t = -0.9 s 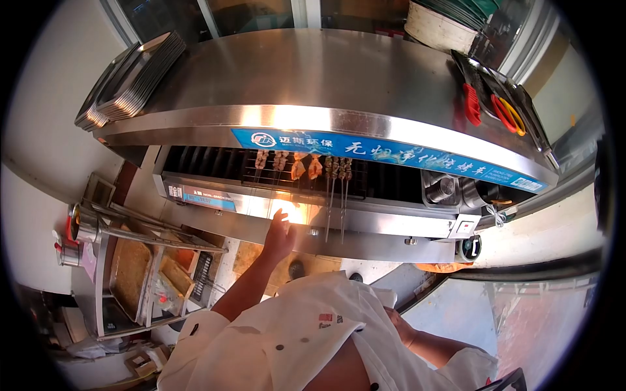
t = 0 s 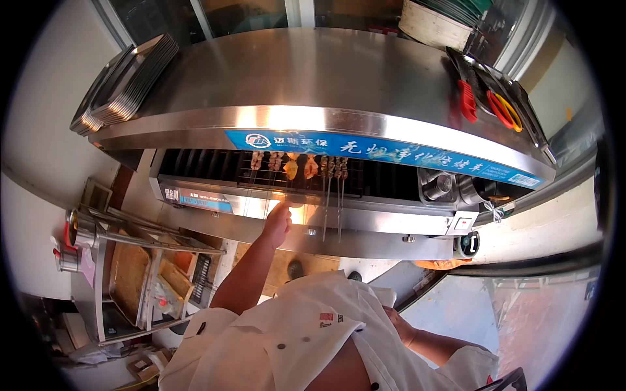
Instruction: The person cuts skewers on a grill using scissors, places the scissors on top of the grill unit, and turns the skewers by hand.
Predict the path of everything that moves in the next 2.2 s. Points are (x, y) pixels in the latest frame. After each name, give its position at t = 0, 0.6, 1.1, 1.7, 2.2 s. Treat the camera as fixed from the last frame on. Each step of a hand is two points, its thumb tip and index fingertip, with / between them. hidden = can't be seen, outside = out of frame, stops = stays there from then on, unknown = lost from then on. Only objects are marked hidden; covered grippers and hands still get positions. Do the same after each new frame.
left hand: (288, 203)/(292, 207) (313, 222)/(301, 209) (303, 207)/(305, 206) (310, 205)/(313, 207) (309, 207)/(315, 209)

